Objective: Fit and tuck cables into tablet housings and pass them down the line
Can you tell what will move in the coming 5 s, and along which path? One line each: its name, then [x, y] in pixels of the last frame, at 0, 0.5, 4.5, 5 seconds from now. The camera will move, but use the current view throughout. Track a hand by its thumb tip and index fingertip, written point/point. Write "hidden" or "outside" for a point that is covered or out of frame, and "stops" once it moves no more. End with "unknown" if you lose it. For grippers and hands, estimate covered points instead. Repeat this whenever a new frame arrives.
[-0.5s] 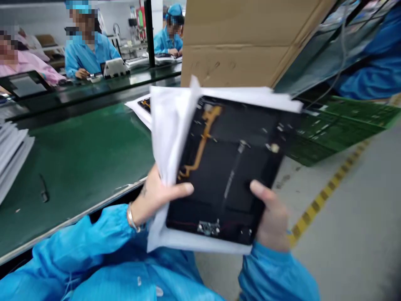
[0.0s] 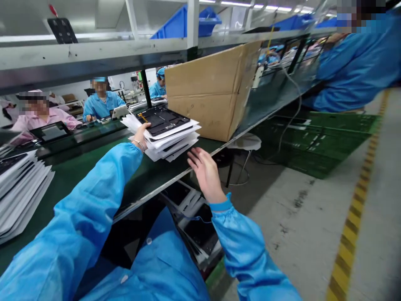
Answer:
stack of tablet housings with white sheets: [179, 159] [158, 142] stops
black tablet housing on white sheet: [179, 148] [159, 127] [145, 127] [138, 120]
right hand: [201, 152]/[198, 150] [179, 167]/[174, 168] [165, 136]/[162, 141] [147, 120]/[148, 121]

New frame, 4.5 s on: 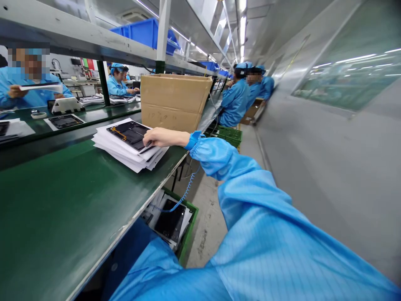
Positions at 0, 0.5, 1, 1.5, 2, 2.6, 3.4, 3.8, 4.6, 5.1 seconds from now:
black tablet housing on white sheet: [133, 135] [128, 127] [86, 162] outside outside outside [15, 251] [20, 247] [24, 246] outside
black pry stick: hidden [121, 123] [92, 196] [73, 251] [70, 283] [74, 264] outside outside outside [45, 264]
right hand: [151, 145]/[148, 149] [135, 127]/[136, 128] [91, 182]/[84, 192] [56, 266]/[33, 276] outside [60, 274]/[31, 294] outside [32, 297]/outside outside [30, 270]/outside

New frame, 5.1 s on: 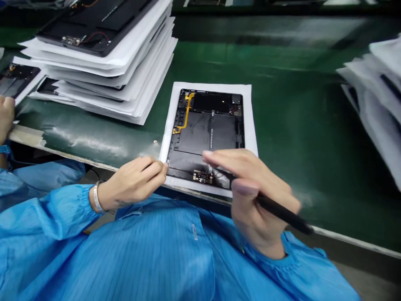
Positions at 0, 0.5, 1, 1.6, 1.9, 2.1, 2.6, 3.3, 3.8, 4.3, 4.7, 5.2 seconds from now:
black tablet housing on white sheet: [207, 139] [194, 139] [187, 137] [188, 135] [190, 132] [191, 136] [193, 138] [194, 138] [193, 138] [195, 137] [193, 139] [191, 136]
black pry stick: [260, 199] hidden hidden hidden hidden hidden hidden hidden [207, 223] [215, 221] [205, 177] [200, 179]
left hand: [158, 175]/[170, 171] [169, 175]/[178, 154] [169, 174]/[177, 154] [169, 173]/[177, 154] [170, 174]/[178, 155] [169, 174]/[178, 155] [170, 176]/[177, 153] [170, 176]/[178, 153] [166, 179]/[171, 168] [165, 178]/[170, 168] [179, 193]/[179, 166] [178, 191]/[179, 167]
right hand: [236, 181]/[204, 158] [185, 176]/[182, 144] [191, 176]/[167, 165] [186, 174]/[171, 169] [180, 173]/[173, 171] [177, 174]/[174, 170] [182, 171]/[170, 170] [187, 170]/[177, 151] [188, 196]/[179, 182] [202, 193]/[188, 183] [187, 169]/[177, 170] [182, 172]/[172, 172]

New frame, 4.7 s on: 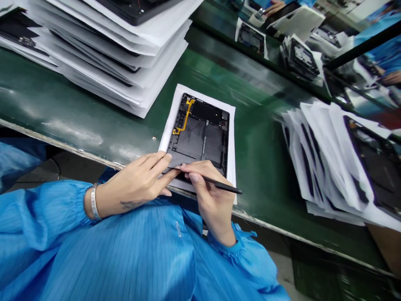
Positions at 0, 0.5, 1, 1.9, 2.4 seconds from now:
black pry stick: [208, 180] [203, 181] [204, 183] [227, 192] [213, 213]
left hand: [173, 191]/[177, 165] [174, 190]/[177, 166] [175, 191]/[177, 167] [161, 168]/[164, 171] [168, 174]/[176, 168]
right hand: [190, 170]/[181, 170] [184, 172]/[175, 172] [184, 173]/[175, 172] [206, 183]/[198, 180] [195, 194]/[185, 186]

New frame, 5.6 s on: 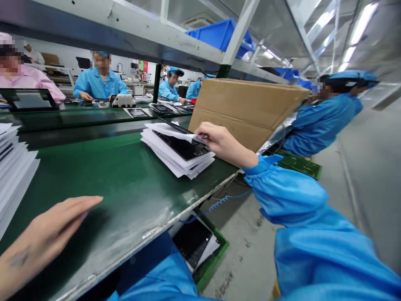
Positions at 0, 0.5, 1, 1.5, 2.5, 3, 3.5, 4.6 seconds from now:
black tablet housing on white sheet: [179, 131] [106, 202] [92, 209] [85, 214] [87, 214] [88, 213] [91, 211] [88, 211]
black pry stick: [182, 129] [121, 264] [105, 274] [105, 250] [88, 277] [86, 276] [84, 291] hidden
left hand: [84, 217]/[100, 199] [89, 204]/[94, 194] [55, 238]/[68, 213] [58, 281]/[71, 286] [52, 265]/[54, 261] [58, 268]/[59, 270] [53, 276]/[58, 276] [66, 282]/[73, 243]
right hand: [201, 138]/[194, 143] [110, 245]/[107, 246] [105, 250]/[86, 270] [100, 248]/[78, 242] [76, 262]/[71, 275] [70, 262]/[72, 273] [77, 268]/[64, 269] [85, 250]/[73, 241]

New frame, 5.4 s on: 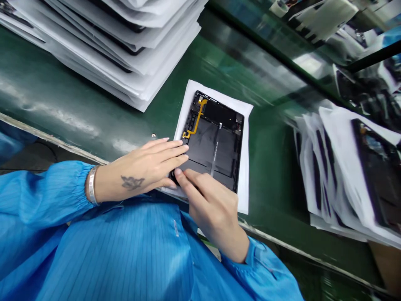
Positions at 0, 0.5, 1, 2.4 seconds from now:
black tablet housing on white sheet: [209, 144] [211, 143] [218, 151] [210, 144]
left hand: [174, 181]/[188, 160] [174, 180]/[188, 158] [154, 169]/[170, 153] [176, 184]/[182, 174]
right hand: [187, 182]/[175, 173] [179, 181]/[176, 177] unknown

